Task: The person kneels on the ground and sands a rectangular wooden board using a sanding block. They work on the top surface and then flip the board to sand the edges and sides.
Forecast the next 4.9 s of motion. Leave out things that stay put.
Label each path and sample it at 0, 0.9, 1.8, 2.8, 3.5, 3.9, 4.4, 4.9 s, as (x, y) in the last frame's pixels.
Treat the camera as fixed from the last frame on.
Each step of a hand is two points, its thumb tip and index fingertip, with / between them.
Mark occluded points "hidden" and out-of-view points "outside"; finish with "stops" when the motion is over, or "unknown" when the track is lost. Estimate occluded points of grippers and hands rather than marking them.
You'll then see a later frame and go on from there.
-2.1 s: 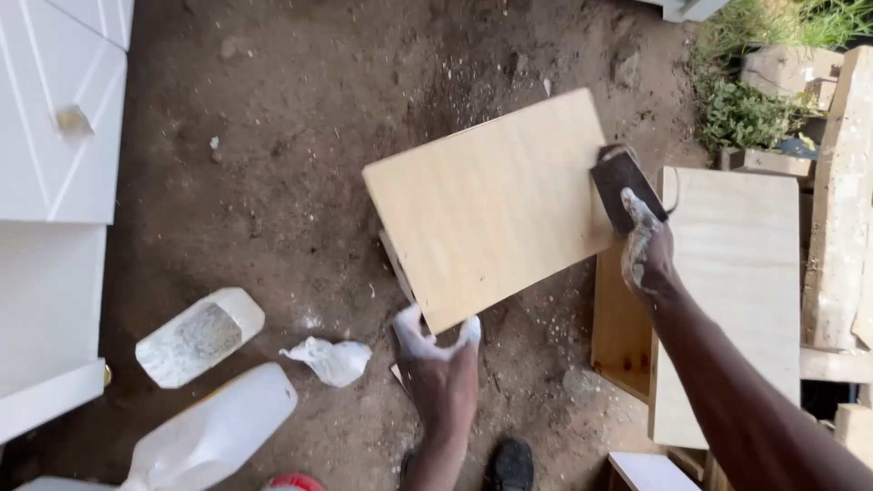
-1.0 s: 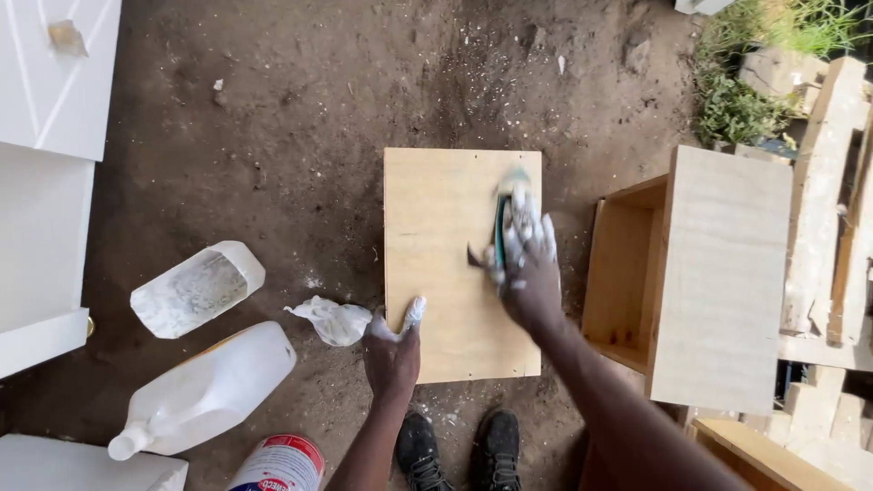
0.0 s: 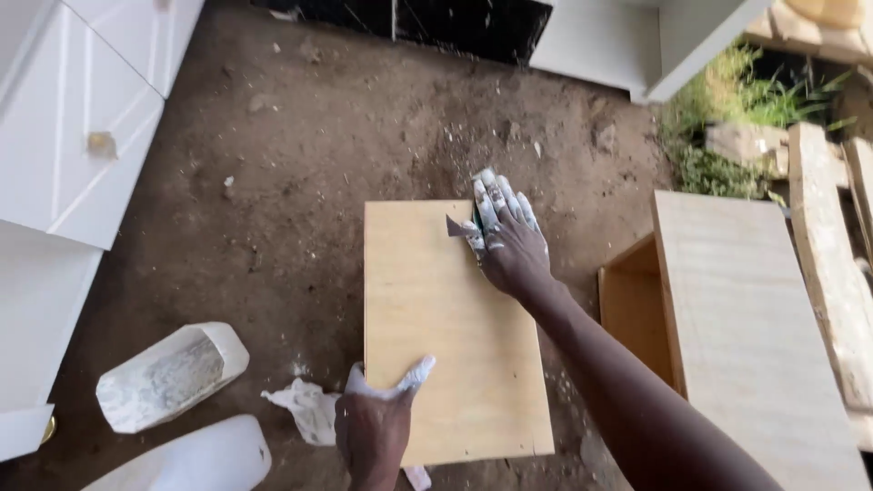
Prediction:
sanding block with sandpaper: (491, 215) (518, 338) (508, 265) (512, 324) (488, 296) (480, 420) (463, 247) (471, 220)
left hand: (430, 359)/(388, 378) (464, 274)/(375, 239) (455, 278)/(378, 240) (453, 273)/(378, 241) (425, 261)/(378, 237) (409, 267)/(382, 238) stops
right hand: (467, 227)/(478, 184) (494, 365)/(499, 313) (481, 276)/(493, 240) (489, 354)/(494, 307) (452, 333)/(466, 273) (464, 460)/(459, 400) (445, 273)/(450, 231) (455, 239)/(449, 201)

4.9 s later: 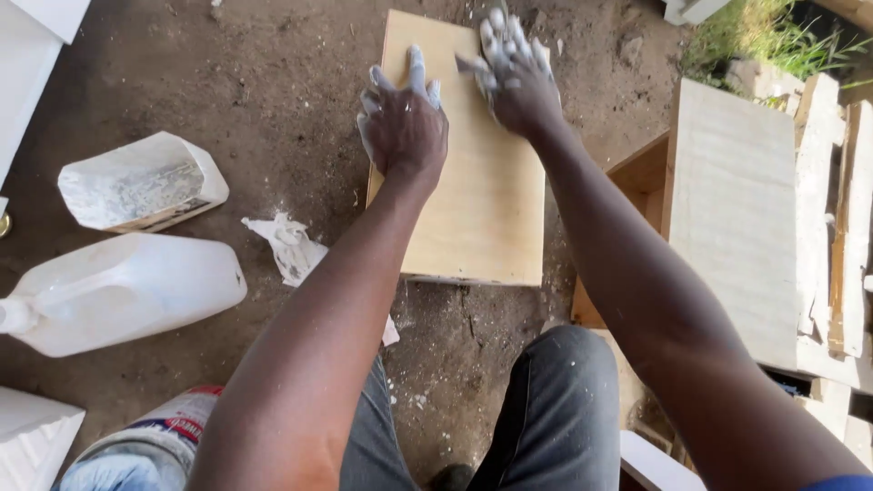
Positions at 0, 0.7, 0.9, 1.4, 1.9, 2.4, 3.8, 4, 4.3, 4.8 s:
sanding block with sandpaper: (503, 52) (491, 45) (474, 224) (474, 65) (481, 229) (513, 236) (450, 245) (452, 150) (432, 96) (445, 37)
left hand: (432, 86)/(413, 47) (435, 82)/(417, 49) (429, 82)/(410, 51) (434, 68)/(411, 50) (473, 100)/(395, 41) (475, 99)/(399, 41) (388, 194)/(384, 196) (398, 187)/(390, 195) (384, 203)/(381, 203) (371, 173)/(392, 194)
right hand: (482, 72)/(485, 24) (453, 60)/(478, 14) (449, 269)/(461, 212) (459, 103)/(461, 74) (474, 281)/(464, 234) (511, 288)/(493, 232) (460, 292)/(449, 270) (445, 191)/(439, 144) (423, 141)/(434, 106) (408, 51)/(432, 8)

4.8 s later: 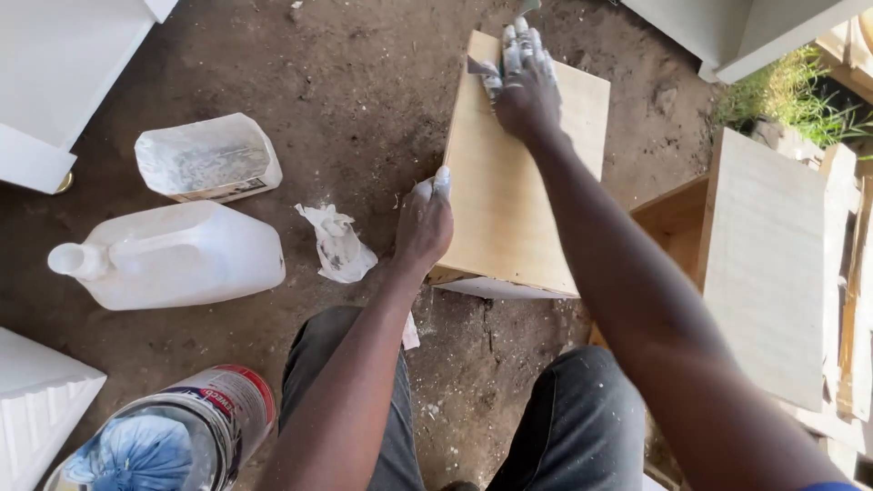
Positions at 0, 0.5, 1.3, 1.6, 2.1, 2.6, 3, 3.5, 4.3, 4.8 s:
sanding block with sandpaper: (517, 57) (521, 83) (508, 84) (510, 243) (491, 102) (490, 73) (490, 246) (472, 174) (485, 177) (488, 180)
left hand: (437, 171)/(447, 195) (439, 181)/(455, 206) (441, 185)/(453, 207) (443, 181)/(457, 196) (442, 190)/(451, 212) (445, 187)/(460, 208) (456, 164)/(480, 180) (460, 164)/(482, 172) (465, 178)/(494, 177) (472, 136)/(471, 151)
right hand: (483, 65)/(508, 31) (490, 107)/(511, 57) (471, 104)/(496, 71) (484, 298)/(497, 247) (484, 133)/(483, 105) (448, 85)/(475, 37) (475, 309)/(477, 244) (469, 216)/(463, 178) (476, 228)/(480, 187) (467, 236)/(491, 181)

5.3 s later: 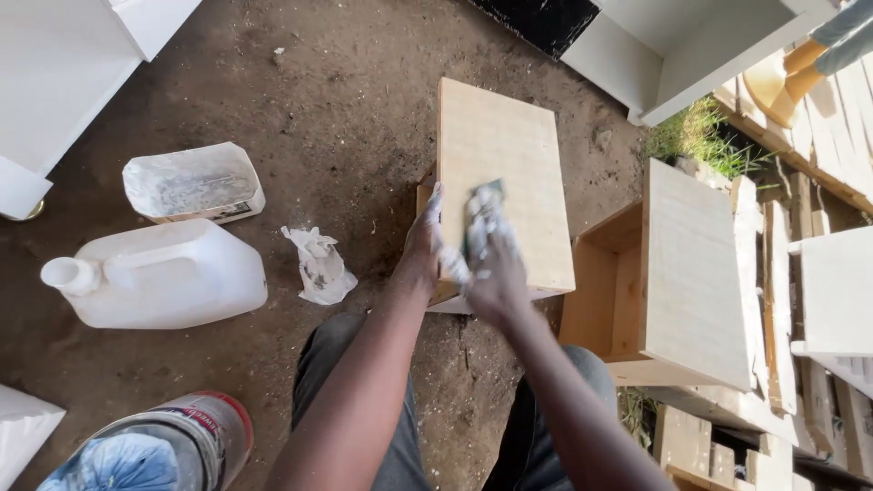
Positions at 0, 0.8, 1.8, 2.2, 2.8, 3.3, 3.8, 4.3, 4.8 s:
sanding block with sandpaper: (483, 225) (461, 277) (537, 292) (515, 272) (535, 261) (478, 262) (488, 212) (469, 201) (460, 155)
left hand: (462, 167)/(466, 171) (452, 190)/(456, 191) (458, 194)/(457, 187) (460, 193)/(458, 183) (471, 192)/(465, 178) (462, 192)/(459, 179) (438, 182)/(446, 179) (445, 177)/(440, 183) (484, 221)/(464, 208)
right hand: (461, 267)/(481, 237) (489, 302)/(489, 256) (517, 301)/(513, 265) (522, 288)/(519, 284) (515, 269)/(526, 234) (470, 307)/(476, 264) (476, 224)/(476, 185) (461, 224)/(458, 190) (445, 179)/(455, 169)

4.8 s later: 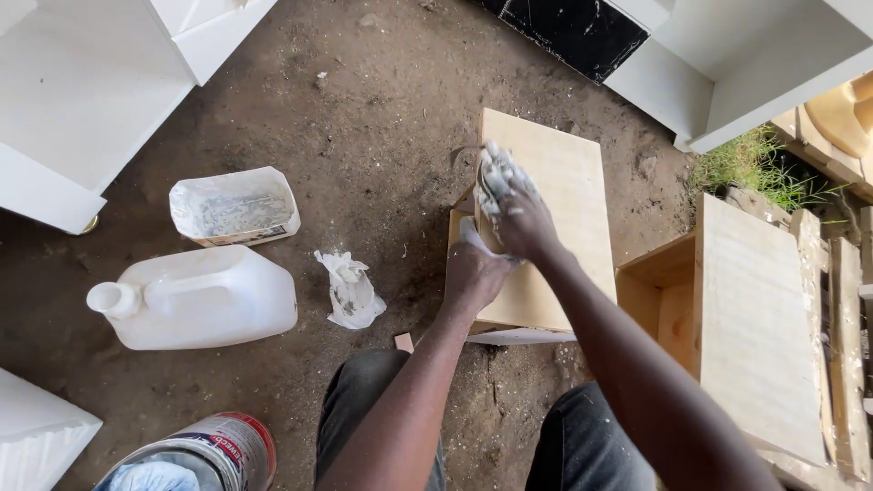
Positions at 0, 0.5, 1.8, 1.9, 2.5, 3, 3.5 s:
sanding block with sandpaper: (494, 184) (498, 134) (566, 139) (520, 115) (546, 119) (570, 135) (587, 153)
right hand: (477, 208)/(489, 197) (477, 136)/(485, 106) (572, 142)/(564, 143) (526, 121)/(519, 121) (537, 119)/(532, 122) (563, 136)/(564, 140) (568, 138)/(564, 144)

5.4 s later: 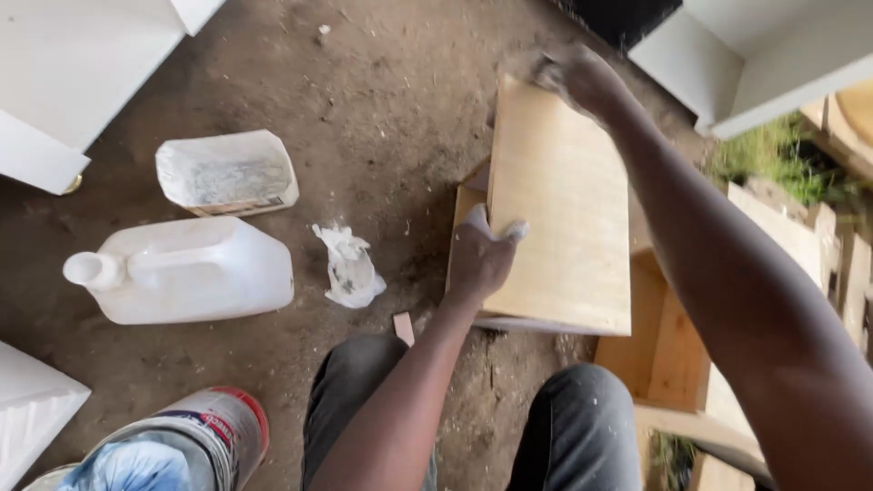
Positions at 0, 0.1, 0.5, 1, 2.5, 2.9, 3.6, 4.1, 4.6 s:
light plywood drawer box: (558, 210) (563, 201) (568, 211) (572, 210) (571, 221) (576, 217) stops
sanding block with sandpaper: (551, 74) (612, 86) (591, 75) (588, 76) (564, 92) (491, 72) (563, 81) (527, 68) (509, 77)
left hand: (527, 220)/(512, 220) (529, 222)/(504, 213) (529, 220)/(510, 226) (534, 220)/(483, 203) (537, 228)/(487, 213) (539, 232)/(525, 221) (533, 226)/(490, 211) (536, 226)/(518, 218) (541, 232)/(516, 222)
right hand: (564, 78)/(569, 88) (622, 97)/(625, 108) (586, 68)/(600, 86) (584, 75)/(583, 80) (554, 84)/(562, 100) (492, 59)/(501, 78) (561, 76)/(563, 81) (527, 68)/(521, 84) (525, 74)/(524, 91)

